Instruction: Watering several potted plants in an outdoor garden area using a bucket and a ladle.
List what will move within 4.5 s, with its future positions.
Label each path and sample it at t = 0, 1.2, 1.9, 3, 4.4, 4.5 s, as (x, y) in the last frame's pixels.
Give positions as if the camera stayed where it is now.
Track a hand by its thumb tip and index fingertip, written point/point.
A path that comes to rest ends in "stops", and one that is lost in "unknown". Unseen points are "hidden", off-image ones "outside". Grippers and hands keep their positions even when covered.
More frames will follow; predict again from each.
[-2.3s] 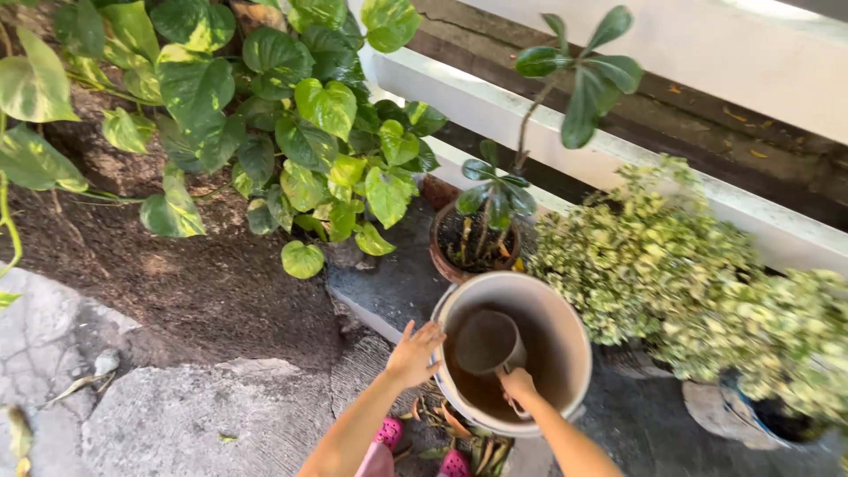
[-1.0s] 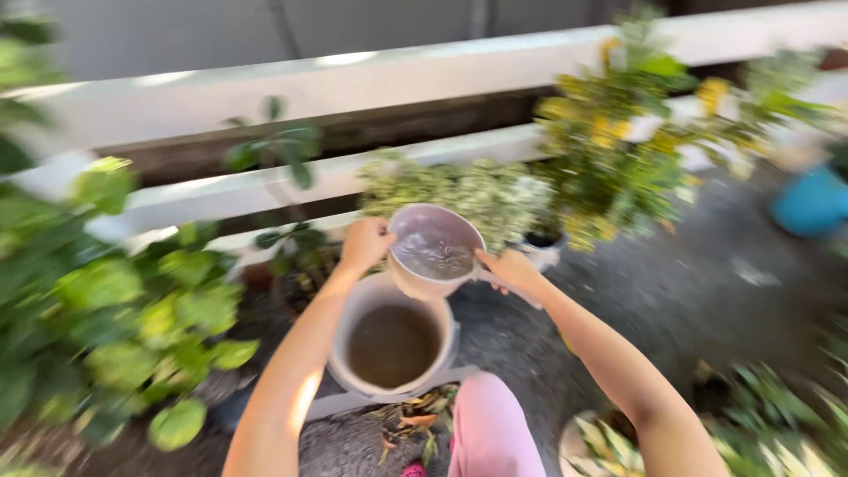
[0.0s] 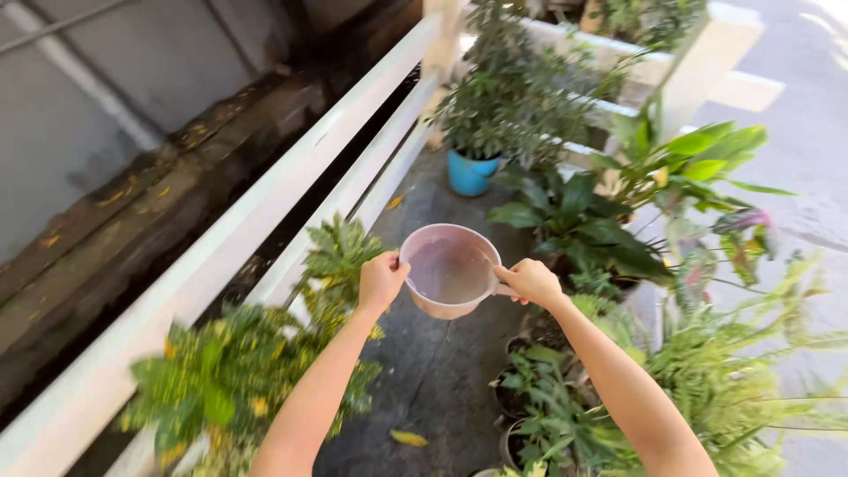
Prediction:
pale pink plastic ladle: (449, 270) (525, 87) outside outside (487, 124) (485, 129)
left hand: (406, 263)/(404, 261) (496, 73)/(494, 72) (475, 9)/(476, 5) (485, 29)/(481, 32) (463, 134)/(463, 132) (462, 142)/(462, 139)
right hand: (496, 269)/(510, 294) (541, 91)/(544, 104) (519, 9)/(521, 18) outside (489, 119)/(492, 124) (486, 121)/(489, 128)

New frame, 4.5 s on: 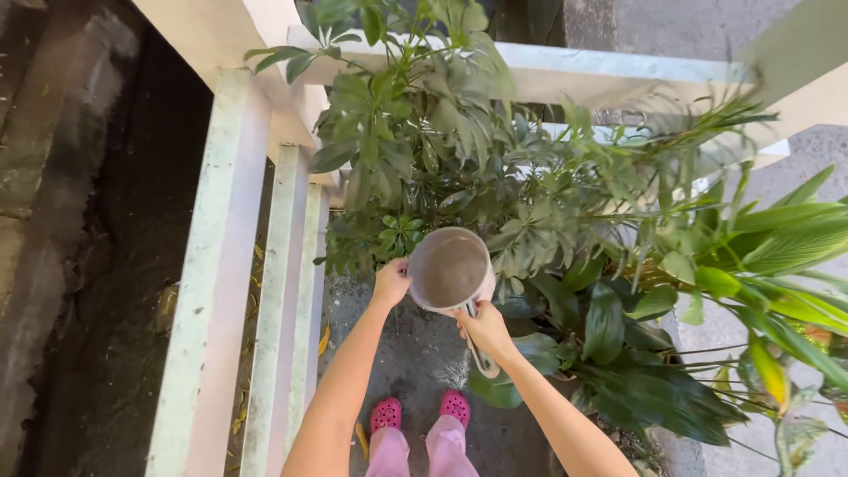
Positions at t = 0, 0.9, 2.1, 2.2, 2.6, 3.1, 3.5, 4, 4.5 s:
pale pink plastic ladle: (450, 270) (442, 231) (463, 247) (464, 247) (459, 216) (511, 191) (535, 182) (519, 176) (701, 189)
left hand: (410, 275)/(407, 259) (407, 251)/(405, 249) (410, 251)/(419, 242) (410, 251)/(419, 240) (406, 223)/(414, 207) (458, 184)/(465, 196) (464, 195)/(470, 190) (450, 199)/(449, 190) (530, 169)/(526, 175)
right hand: (456, 312)/(464, 316) (445, 278)/(462, 271) (449, 264)/(453, 268) (461, 251)/(461, 247) (501, 238)/(503, 210) (518, 233)/(517, 253) (522, 238)/(570, 227) (519, 236)/(527, 235) (685, 255)/(672, 271)

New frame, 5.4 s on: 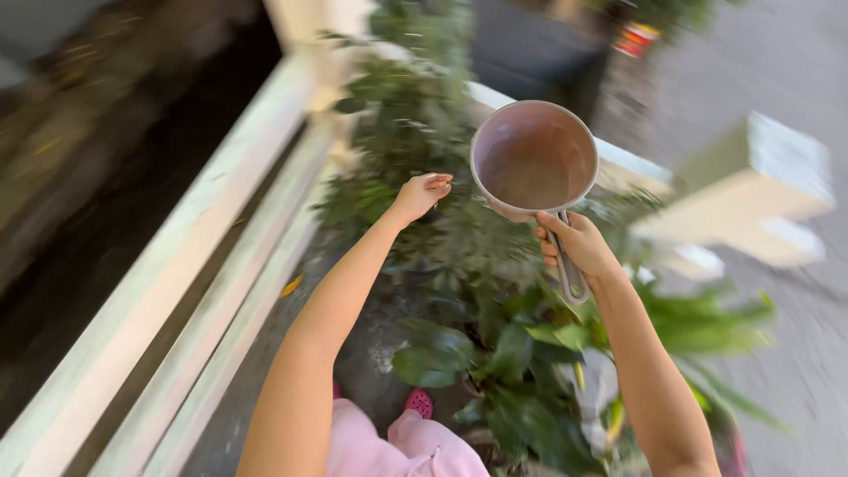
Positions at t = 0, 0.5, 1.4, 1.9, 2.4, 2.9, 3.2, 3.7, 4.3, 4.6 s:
pale pink plastic ladle: (534, 162) (237, 231) outside outside outside outside outside outside (5, 335) (56, 284)
left hand: (450, 186)/(449, 178) (196, 270)/(194, 259) outside outside outside outside outside outside (9, 359)/(9, 349) (58, 312)/(56, 302)
right hand: (543, 215)/(541, 227) (290, 259)/(303, 261) outside outside outside outside outside outside (61, 343)/(87, 342) (105, 296)/(126, 297)

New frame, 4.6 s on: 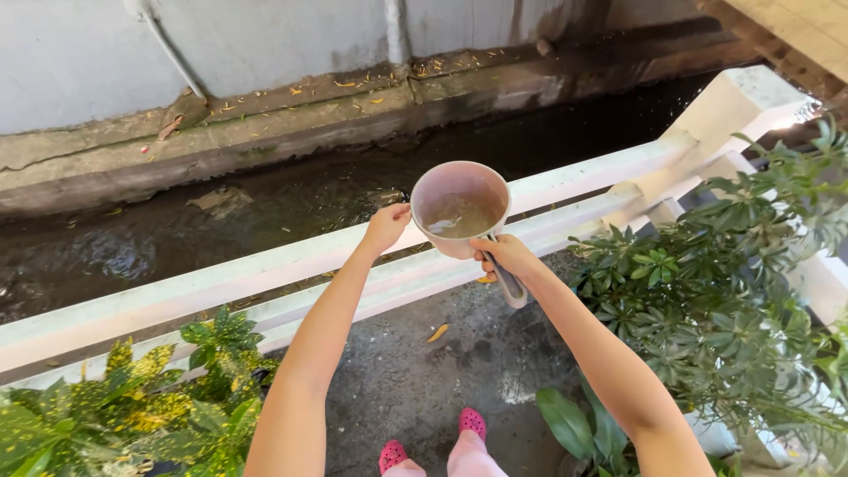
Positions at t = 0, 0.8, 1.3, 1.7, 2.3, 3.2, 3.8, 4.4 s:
pale pink plastic ladle: (460, 209) (308, 300) outside outside outside outside outside outside
left hand: (410, 213)/(410, 204) (276, 348)/(274, 337) outside outside outside outside outside outside
right hand: (473, 240)/(480, 251) (360, 314)/(370, 316) outside/(271, 469) outside outside outside outside outside

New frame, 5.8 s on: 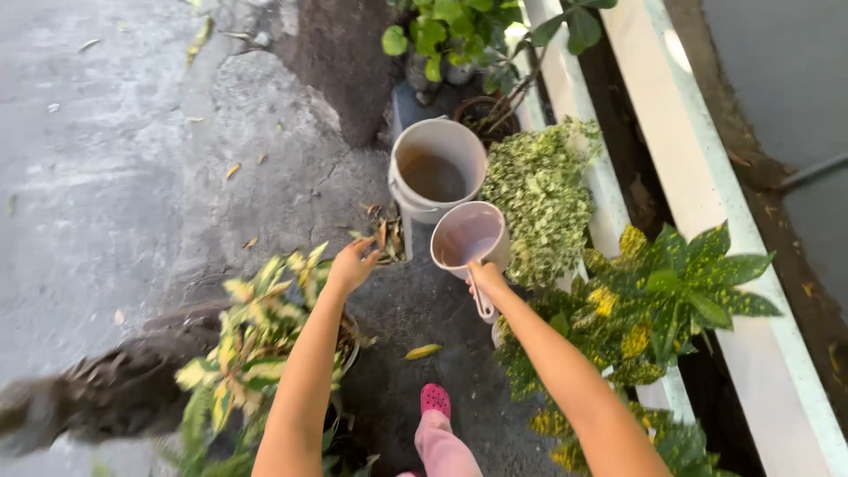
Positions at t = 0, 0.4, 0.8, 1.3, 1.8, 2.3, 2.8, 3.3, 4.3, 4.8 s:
pale pink plastic ladle: (470, 240) (469, 202) (449, 182) (454, 191) (454, 170) (592, 222) outside outside outside outside
left hand: (378, 252)/(372, 238) (407, 217)/(399, 197) (414, 186)/(410, 166) (419, 183)/(424, 163) (440, 165)/(431, 139) (599, 179)/(587, 171) (787, 439)/(778, 424) outside outside outside
right hand: (469, 267)/(468, 280) (467, 239)/(486, 231) (451, 212)/(458, 205) (449, 214)/(456, 210) (453, 204)/(458, 206) (589, 267)/(584, 277) outside outside outside outside

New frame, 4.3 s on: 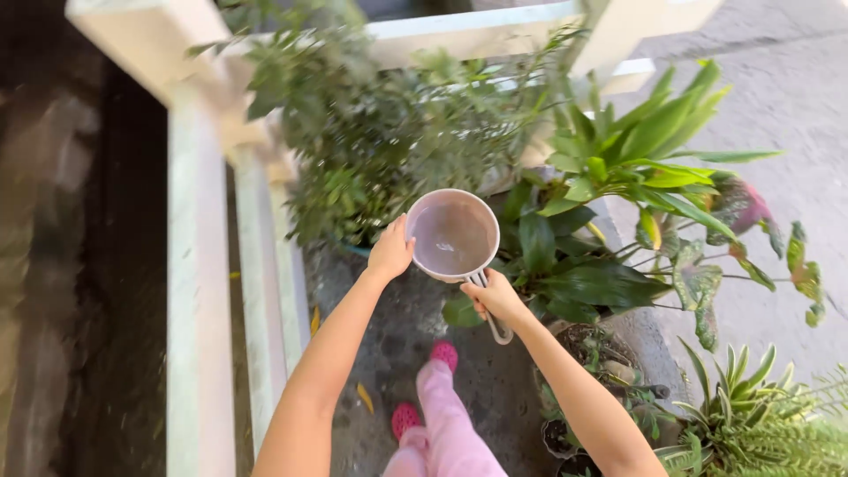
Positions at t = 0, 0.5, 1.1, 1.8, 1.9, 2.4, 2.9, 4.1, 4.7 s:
pale pink plastic ladle: (452, 236) (492, 183) (526, 166) (531, 165) (531, 164) (530, 156) (536, 186) (540, 210) (534, 206)
left hand: (413, 239)/(403, 215) (444, 194)/(446, 180) (486, 190)/(490, 181) (488, 180)/(495, 177) (489, 182)/(499, 175) (490, 176)/(495, 166) (497, 205)/(501, 202) (496, 222)/(498, 220) (497, 216)/(495, 215)
right hand: (463, 287)/(469, 282) (491, 225)/(499, 224) (515, 198)/(524, 200) (519, 196)/(531, 200) (519, 194)/(531, 197) (521, 189)/(531, 190) (525, 221)/(535, 224) (522, 241)/(541, 242) (517, 237)/(537, 238)

